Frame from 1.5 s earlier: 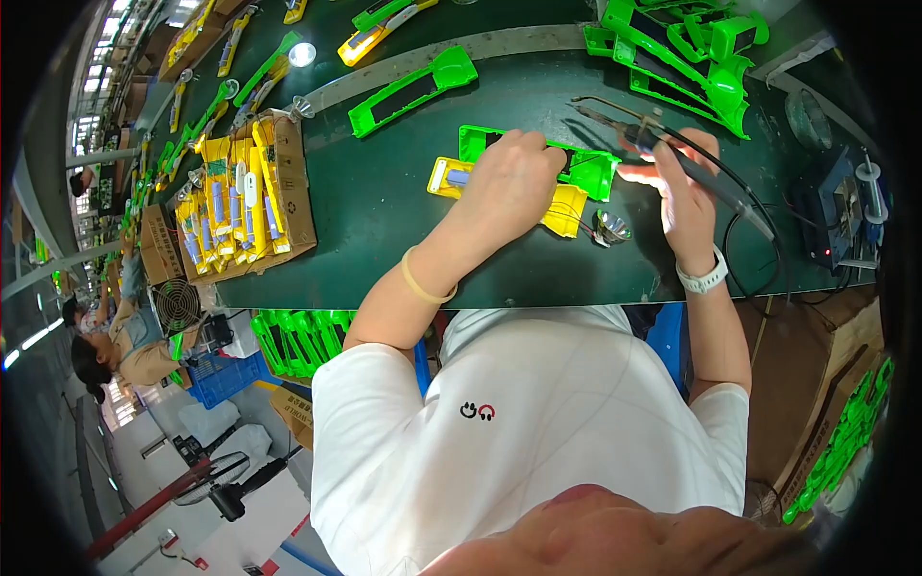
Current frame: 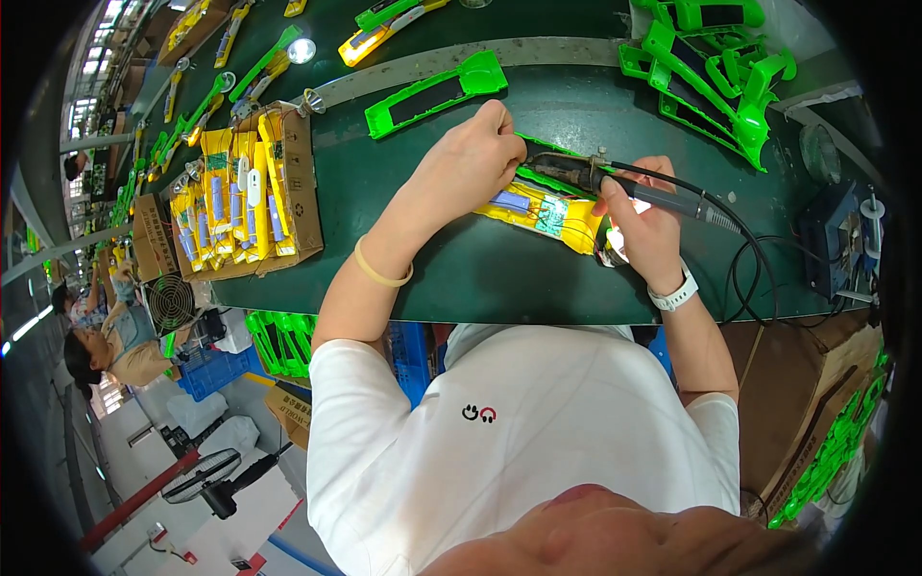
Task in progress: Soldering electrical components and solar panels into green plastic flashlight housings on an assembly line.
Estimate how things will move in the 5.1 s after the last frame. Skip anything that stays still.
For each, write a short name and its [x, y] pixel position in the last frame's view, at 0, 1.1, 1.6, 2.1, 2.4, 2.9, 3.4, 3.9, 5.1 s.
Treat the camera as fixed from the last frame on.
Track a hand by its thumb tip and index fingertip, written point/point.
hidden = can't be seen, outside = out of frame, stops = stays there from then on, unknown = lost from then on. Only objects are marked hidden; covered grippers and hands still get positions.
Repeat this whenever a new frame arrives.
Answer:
soldering iron with solder feeder: [641, 193] [640, 197] [806, 223] [828, 134] [811, 127] [858, 205] [712, 194] [656, 206] [705, 223]
green solar panel housing: [550, 168] [550, 165] [564, 176] [572, 171] [568, 170] [572, 175] [563, 173] [552, 174] [565, 175]
green solar panel housing: hidden hidden hidden [751, 70] [735, 71] [804, 135] [645, 152] [652, 156] [652, 156]
left hand: [511, 165]/[515, 159] [510, 163]/[511, 157] [503, 164]/[503, 161] [511, 158]/[513, 152] [508, 159]/[510, 153] [519, 145]/[520, 136] [510, 167]/[512, 144] [506, 170]/[501, 165] [506, 168]/[501, 164]
right hand: [603, 189]/[623, 179] [606, 190]/[622, 179] [813, 204]/[805, 190] [805, 92]/[806, 63] [783, 98]/[783, 58] [860, 215]/[860, 180] [701, 200]/[709, 153] [613, 194]/[635, 183] [688, 208]/[701, 195]

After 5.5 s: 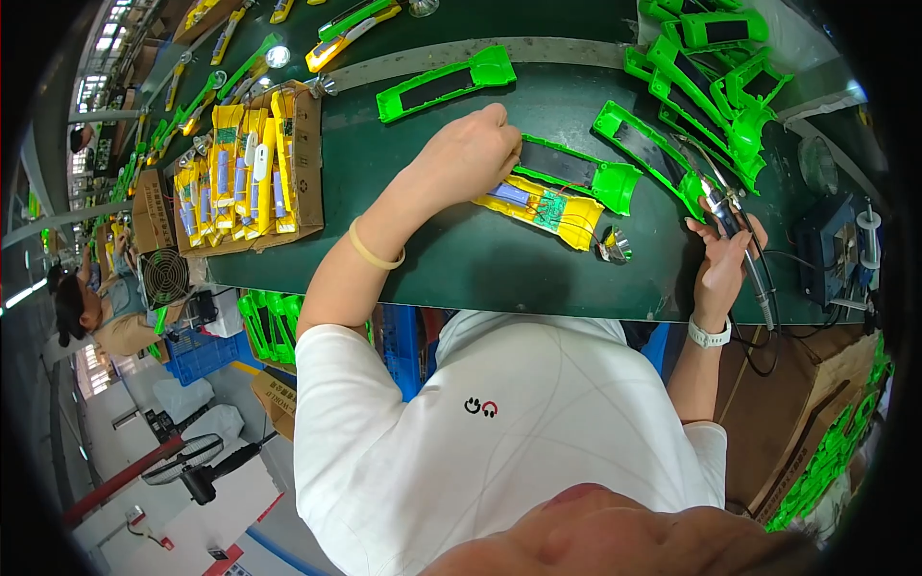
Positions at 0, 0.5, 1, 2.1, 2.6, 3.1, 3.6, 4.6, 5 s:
soldering iron with solder feeder: [732, 233] [730, 228] [731, 235] [634, 199] [727, 230] [728, 223] [719, 217] [702, 219] [697, 198]
green solar panel housing: [568, 168] [569, 167] [567, 167] [555, 163] [564, 168] [569, 172] [527, 65] outside outside
yellow flashlight body with battery: [536, 204] [536, 204] [536, 204] [536, 204] [536, 204] [536, 204] [524, 97] outside outside
green solar panel housing: [648, 151] [648, 150] [649, 150] [649, 150] [649, 150] [644, 149] [644, 151] [606, 161] [543, 146]
yellow flashlight body with battery: hidden hidden hidden hidden hidden hidden hidden [537, 93] [530, 188]
left hand: [514, 155]/[506, 152] [513, 155]/[506, 153] [512, 160]/[506, 152] [511, 155]/[509, 151] [509, 152]/[507, 152] [514, 143]/[519, 130] [470, 104]/[463, 57] [483, 112]/[498, 62] [500, 206]/[509, 168]
right hand: [744, 232]/[740, 210] [744, 231]/[737, 209] [739, 233]/[740, 213] [595, 188]/[615, 180] [707, 209]/[720, 197] [728, 217]/[729, 206] [726, 223]/[727, 208] [706, 225]/[697, 202] [711, 201]/[700, 183]

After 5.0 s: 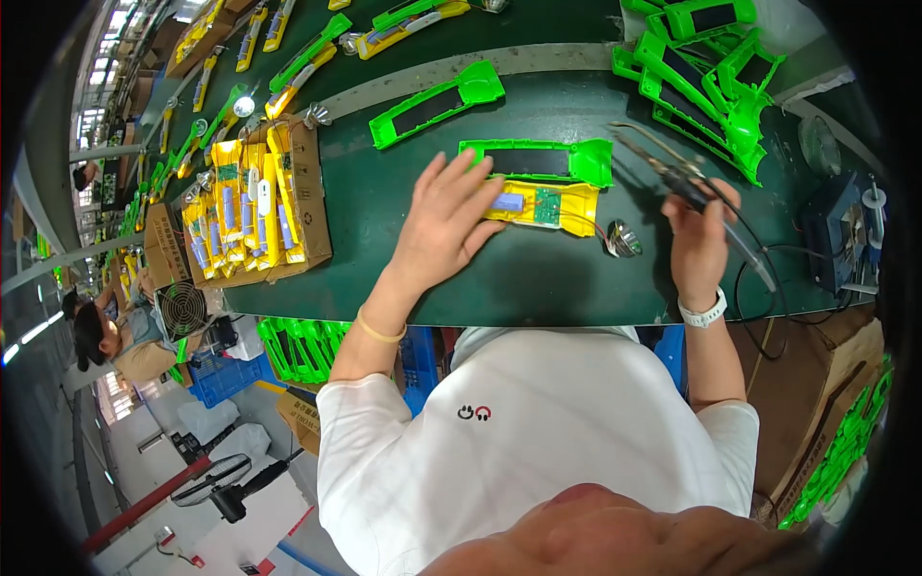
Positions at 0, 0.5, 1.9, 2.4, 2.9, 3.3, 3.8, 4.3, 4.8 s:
soldering iron with solder feeder: [697, 199] [671, 244] [676, 247] [677, 246] [677, 248] [665, 249] [701, 247] [733, 231] [710, 207]
left hand: [499, 225]/[504, 187] [526, 213]/[531, 207] [525, 221]/[534, 211] [532, 219]/[536, 209] [534, 221]/[538, 213] [530, 221]/[534, 213] [533, 220]/[535, 210] [570, 188]/[568, 170] [553, 183]/[557, 174]
right hand: [711, 201]/[700, 183] [653, 236]/[673, 226] [657, 241]/[675, 229] [660, 236]/[677, 230] [658, 239]/[675, 232] [637, 243]/[660, 233] [694, 237]/[703, 227] [742, 228]/[741, 216] [694, 195]/[706, 187]

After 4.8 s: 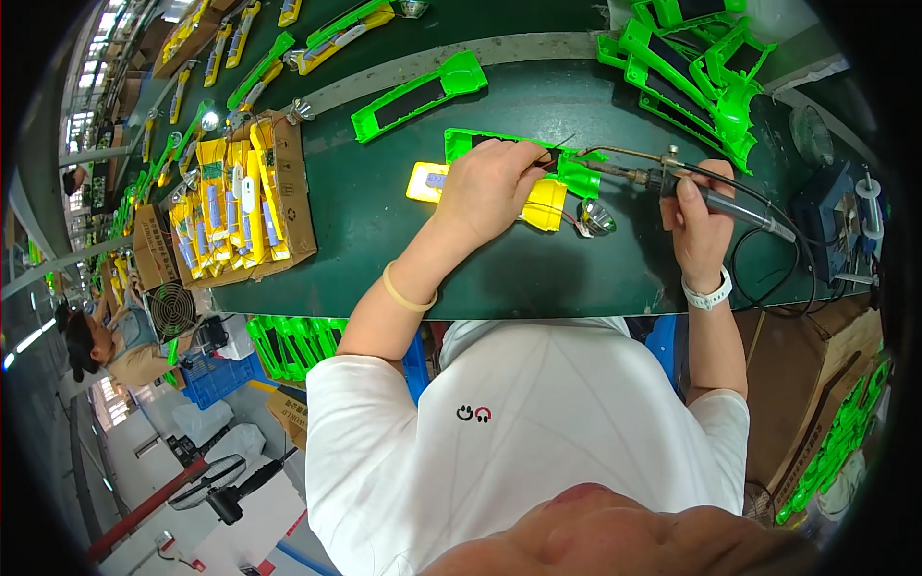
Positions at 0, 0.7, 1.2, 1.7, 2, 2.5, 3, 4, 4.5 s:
soldering iron with solder feeder: [699, 194] [668, 194] [668, 197] [671, 197] [660, 194] [688, 166] [685, 169] [634, 180] [612, 187]
green solar panel housing: [524, 160] [527, 160] [528, 159] [528, 159] [527, 159] [525, 161] [549, 174] [534, 169] [528, 168]
left hand: [538, 172]/[542, 164] [536, 173]/[539, 168] [538, 168]/[537, 164] [534, 170]/[535, 165] [534, 168]/[534, 165] [539, 164]/[536, 161] [561, 184]/[562, 180] [492, 165]/[492, 160] [486, 170]/[489, 164]
right hand: [682, 182]/[694, 175] [639, 191]/[658, 180] [638, 194]/[657, 184] [642, 193]/[661, 184] [635, 191]/[656, 182] [677, 158]/[684, 142] [666, 154]/[667, 145] [604, 178]/[625, 166] [579, 185]/[600, 173]

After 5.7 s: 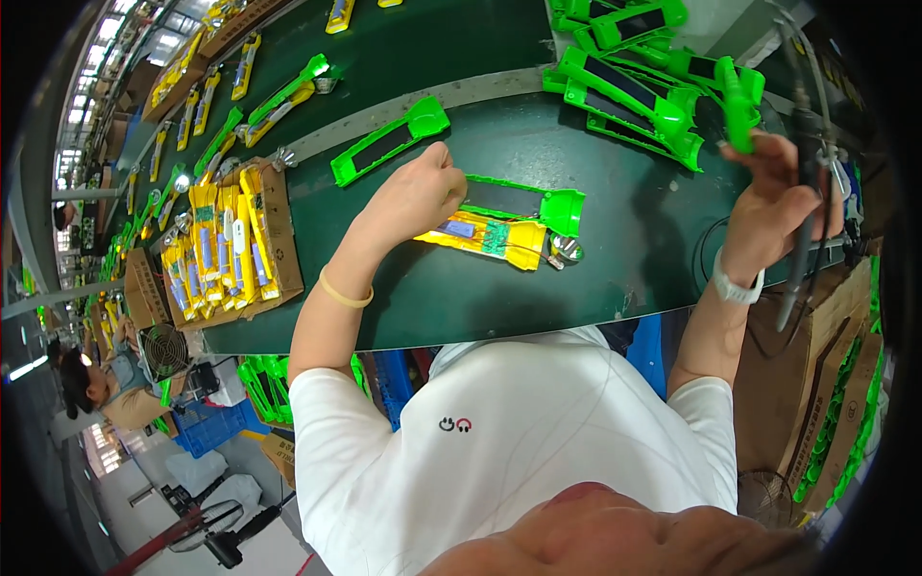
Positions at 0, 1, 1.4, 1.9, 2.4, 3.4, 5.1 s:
soldering iron with solder feeder: [807, 202] [651, 178] [638, 183] [640, 189] [688, 191] [621, 238] [623, 233]
green solar panel housing: [511, 203] [375, 35] [351, 79] stops
yellow flashlight body with battery: [480, 235] [368, 67] [342, 103] stops
green solar panel housing: [738, 104] [547, 139] [534, 135] [537, 175] [492, 184] stops
yellow flashlight body with battery: hidden [323, 18] outside [494, 194] [498, 223] [495, 225] [491, 227]
left hand: [454, 199]/[453, 195] [370, 83]/[359, 62] [401, 2]/outside [429, 209]/[451, 163] [458, 248]/[468, 202] [491, 235]/[487, 228] [493, 233]/[487, 226]
right hand: [792, 182]/[806, 157] [651, 189]/[647, 161] [634, 197]/[622, 169] [630, 186]/[618, 168] [693, 193]/[686, 176] [589, 236]/[607, 224] [594, 231]/[609, 219]

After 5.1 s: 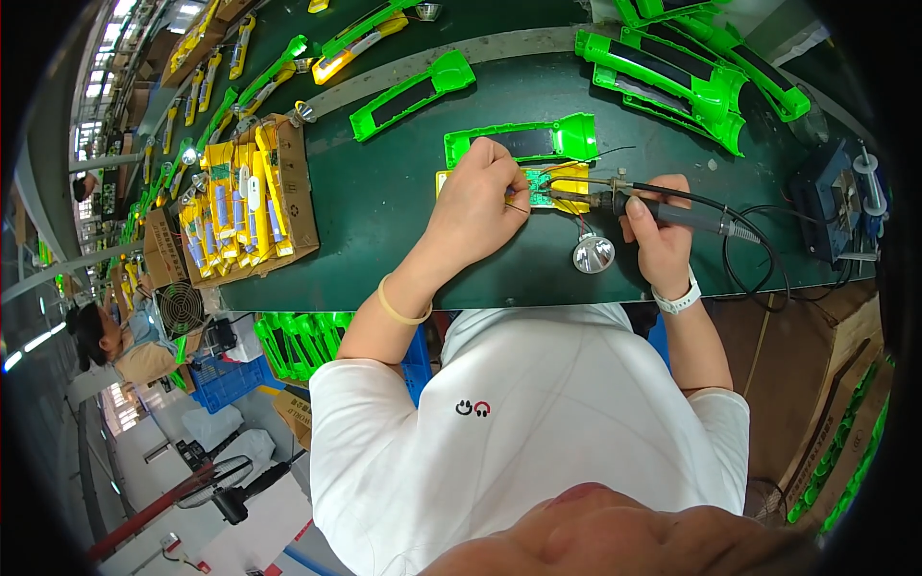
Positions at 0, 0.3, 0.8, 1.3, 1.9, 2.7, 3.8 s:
soldering iron with solder feeder: [660, 210] [677, 207] [683, 215] [670, 215] [663, 212] [728, 195] [657, 178]
green solar panel housing: [521, 144] [521, 144] [521, 144] [521, 144] [521, 144] [521, 144] [498, 160]
left hand: [520, 195]/[514, 187] [520, 194]/[516, 187] [472, 214]/[461, 208] [515, 211]/[525, 200] [515, 214]/[532, 202] [576, 149]/[569, 137] [504, 169]/[507, 163]
right hand: [629, 205]/[646, 193] [667, 196]/[674, 188] [664, 205]/[676, 198] [645, 208]/[662, 198] [637, 209]/[653, 197] [741, 193]/[735, 179] [629, 175]/[644, 164]

